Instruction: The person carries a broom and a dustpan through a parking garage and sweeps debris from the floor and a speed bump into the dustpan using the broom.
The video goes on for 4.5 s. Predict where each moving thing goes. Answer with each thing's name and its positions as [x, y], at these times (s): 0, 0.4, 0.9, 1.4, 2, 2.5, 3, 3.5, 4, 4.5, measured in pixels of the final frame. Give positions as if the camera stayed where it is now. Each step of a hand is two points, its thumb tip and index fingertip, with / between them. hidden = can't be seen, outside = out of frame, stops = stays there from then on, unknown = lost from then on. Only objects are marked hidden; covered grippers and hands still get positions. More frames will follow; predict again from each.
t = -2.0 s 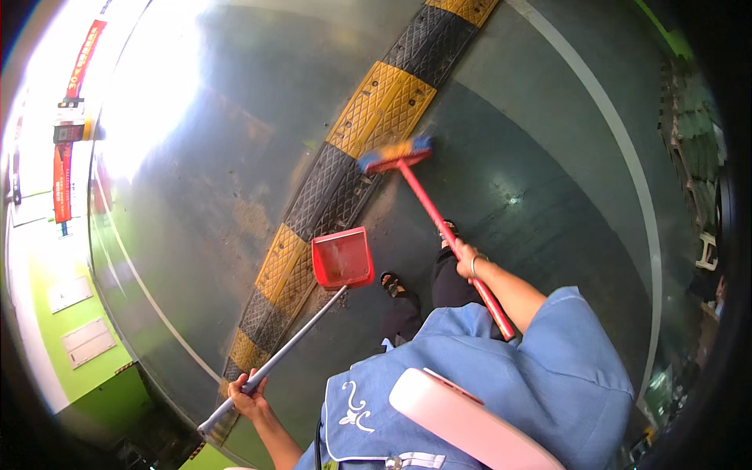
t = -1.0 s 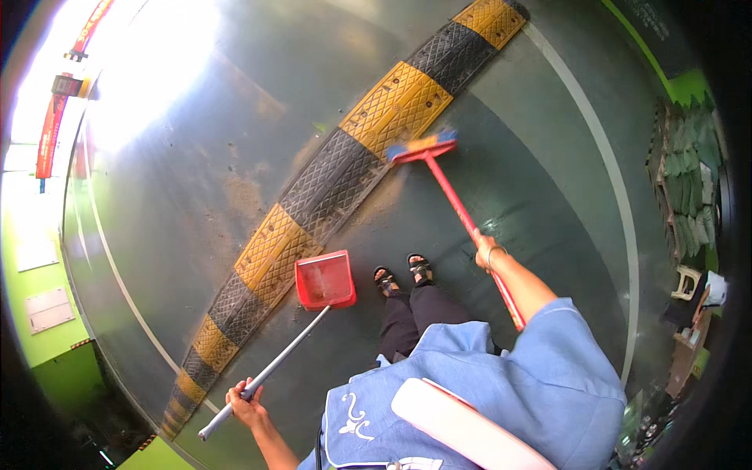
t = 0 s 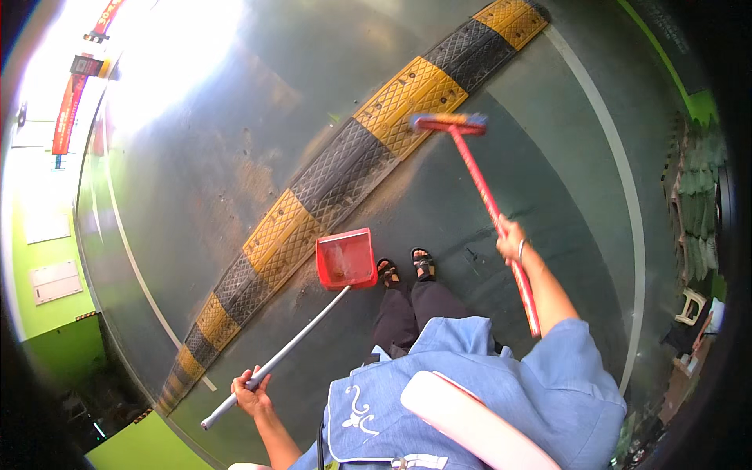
red broom with blue and yellow bristles: [479, 181] [451, 201] [433, 201] [464, 201] [419, 254] [447, 285] [445, 315] [444, 278] [402, 243] [309, 334]
red dustpan with long gray handle: [345, 261] [343, 270] [343, 281] [334, 273] [344, 273] [351, 260] [343, 233] [295, 275] [255, 286] [211, 308]
left hand: [242, 376]/[241, 375] [247, 383]/[247, 382] [247, 380]/[247, 380] [244, 373]/[244, 373] [232, 342]/[233, 342] [241, 236]/[246, 229] [217, 190]/[221, 186] [158, 318]/[161, 323] [140, 345]/[143, 346] [131, 333]/[132, 336]
right hand: [501, 240]/[499, 215] [487, 251]/[480, 230] [452, 251]/[452, 228] [483, 258]/[484, 231] [453, 316]/[447, 287] [425, 340]/[441, 315] [421, 342]/[432, 331] [421, 323]/[441, 306] [400, 302]/[413, 274] [317, 398]/[328, 380]

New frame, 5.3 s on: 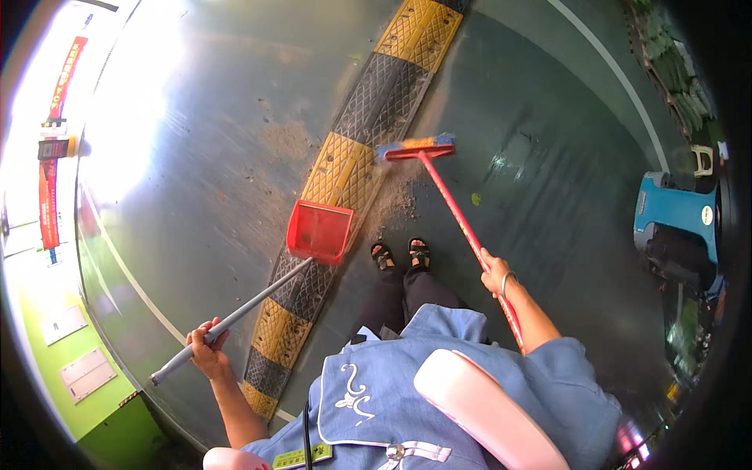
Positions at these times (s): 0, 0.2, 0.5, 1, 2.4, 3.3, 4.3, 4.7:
red broom with blue and yellow bristles: [450, 202] [461, 161] [439, 204] [399, 223] [450, 210] [439, 255] [406, 246] [425, 257]
red dustpan with long gray handle: [320, 234] [317, 220] [308, 215] [274, 233] [362, 186] [329, 254] [325, 330] [345, 338]
left hand: [198, 325]/[202, 327] [185, 321]/[188, 321] [183, 305]/[186, 307] [189, 283]/[192, 288] [222, 263]/[228, 269] [221, 327]/[226, 330] [270, 399]/[275, 401] [299, 417]/[303, 419]
right hand: [486, 265]/[483, 246] [478, 222]/[479, 203] [456, 255]/[458, 238] [402, 272]/[410, 258] [470, 283]/[473, 261] [454, 313]/[458, 293] [433, 291]/[435, 277] [462, 301]/[461, 284]

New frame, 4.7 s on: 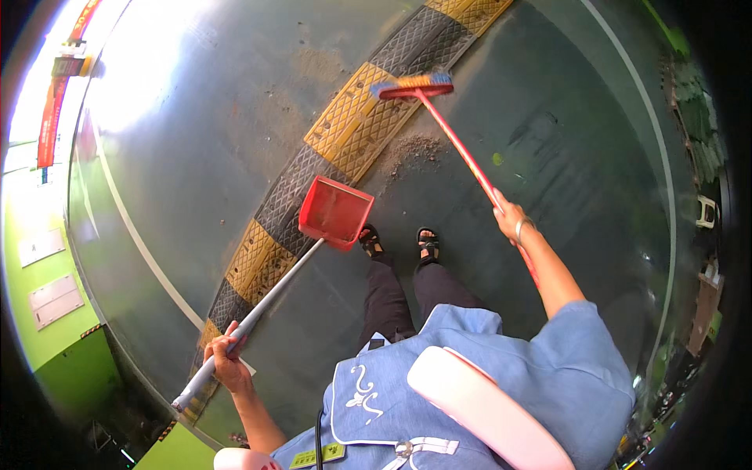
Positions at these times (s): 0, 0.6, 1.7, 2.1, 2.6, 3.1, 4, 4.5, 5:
red broom with blue and yellow bristles: [457, 143] [433, 161] [396, 202] [364, 229] [409, 204] [432, 193] [423, 210] [436, 201] [380, 279]
red dustpan with long gray handle: [335, 214] [351, 240] [301, 290] [312, 292] [313, 281] [326, 269] [349, 217] [337, 230] [311, 262]
left hand: [220, 335]/[225, 340] [250, 347]/[256, 353] [266, 374]/[270, 378] [257, 383]/[263, 387] [256, 374]/[262, 377] [255, 359]/[260, 363] [271, 251]/[274, 255] [282, 254]/[287, 259] [285, 247]/[288, 254]
right hand: [496, 210]/[495, 191] [482, 221]/[477, 201] [460, 239]/[451, 223] [417, 234]/[408, 228] [465, 227]/[457, 219] [482, 208]/[477, 201] [442, 263]/[442, 236] [446, 246]/[450, 220] [407, 348]/[413, 317]

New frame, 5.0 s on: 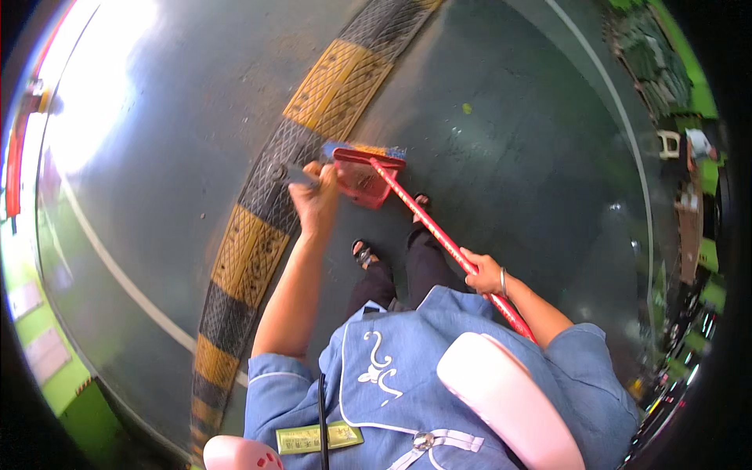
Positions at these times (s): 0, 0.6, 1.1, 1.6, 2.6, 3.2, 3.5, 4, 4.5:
red broom with blue and yellow bristles: [419, 213] [483, 142] [421, 193] [437, 141] [408, 234] [410, 228] [397, 225] [426, 183] [389, 257]
red dustpan with long gray handle: [364, 182] [411, 150] [402, 162] [384, 170] [351, 232] [354, 239] [361, 232] [354, 243] [326, 311]
left hand: [328, 171]/[333, 179] [318, 174]/[324, 186] [316, 175]/[321, 184] [301, 214]/[309, 220] [288, 217]/[292, 223] [288, 245]/[294, 253] [298, 251]/[306, 259] [272, 310]/[280, 316] [253, 349]/[259, 354]
right hand: [471, 278]/[463, 246] [475, 173]/[480, 164] [459, 252]/[450, 225] [448, 186]/[447, 169] [446, 303]/[444, 275] [451, 287]/[446, 262] [423, 265]/[418, 243] [448, 219]/[442, 201] [426, 295]/[420, 273]

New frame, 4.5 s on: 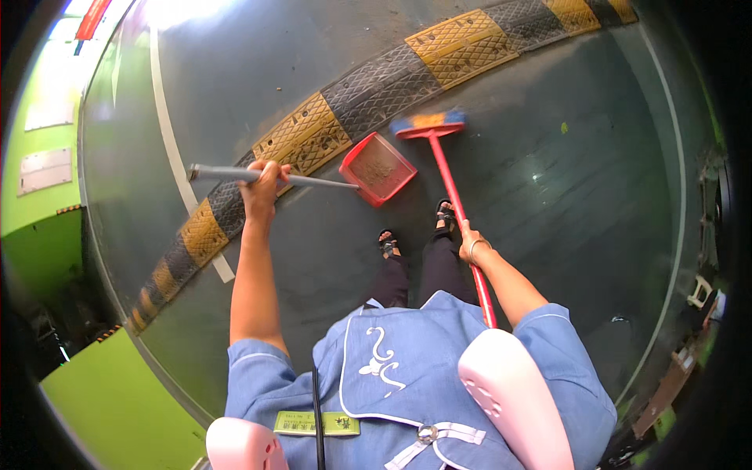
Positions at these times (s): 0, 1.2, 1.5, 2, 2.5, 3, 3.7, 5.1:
red broom with blue and yellow bristles: [450, 184] [450, 181] [386, 225] [413, 218] [355, 233] [365, 253] [486, 234] [633, 146]
red dustpan with long gray handle: [377, 169] [319, 217] [304, 222] [300, 228] [311, 225] [328, 223] [494, 188] [640, 77]
left hand: [275, 167]/[278, 174] [241, 229]/[246, 235] [235, 233]/[240, 238] [227, 253]/[229, 258] [219, 255]/[220, 261] [224, 256]/[228, 257] [410, 174]/[417, 170] [615, 24]/[611, 27]
right hand: [465, 242]/[469, 219] [458, 234]/[463, 209] [423, 272]/[419, 255] [423, 272]/[426, 246] [389, 291]/[388, 260] [400, 311]/[399, 283] [482, 272]/[479, 273] [631, 180]/[631, 174]

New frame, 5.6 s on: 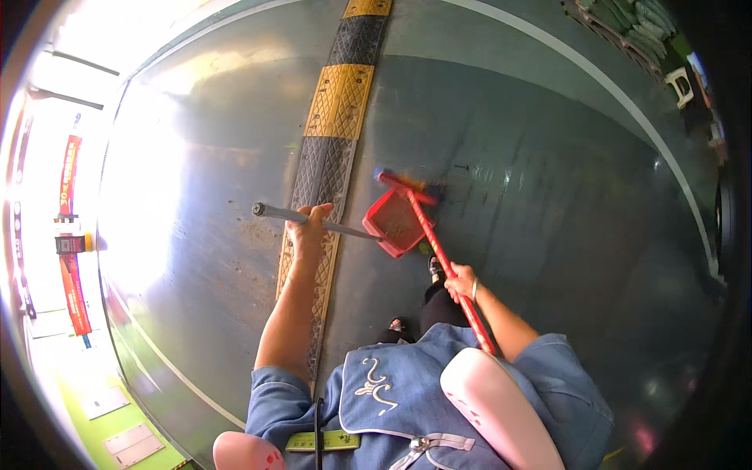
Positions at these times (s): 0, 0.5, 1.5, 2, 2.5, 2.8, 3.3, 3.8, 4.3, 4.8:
red broom with blue and yellow bristles: [434, 241] [440, 174] [334, 63] [285, 60] [322, 6] outside outside outside [192, 34] [224, 29]
red dustpan with long gray handle: [396, 223] [359, 163] [252, 126] [245, 112] [242, 50] [239, 20] [218, 5] [200, 28] [207, 29] outside
left hand: [321, 210]/[326, 210] [248, 194]/[253, 197] [177, 189]/[178, 192] [165, 168]/[167, 169] [176, 88]/[178, 90] [180, 60]/[181, 62] [181, 35]/[182, 35] [187, 42]/[187, 43] outside outside
right hand: [449, 283]/[447, 270] [450, 224]/[453, 209] [345, 82]/[346, 77] [306, 68]/[304, 67] [328, 17]/[337, 15] outside outside outside [208, 18]/[208, 18] [230, 0]/[229, 7]

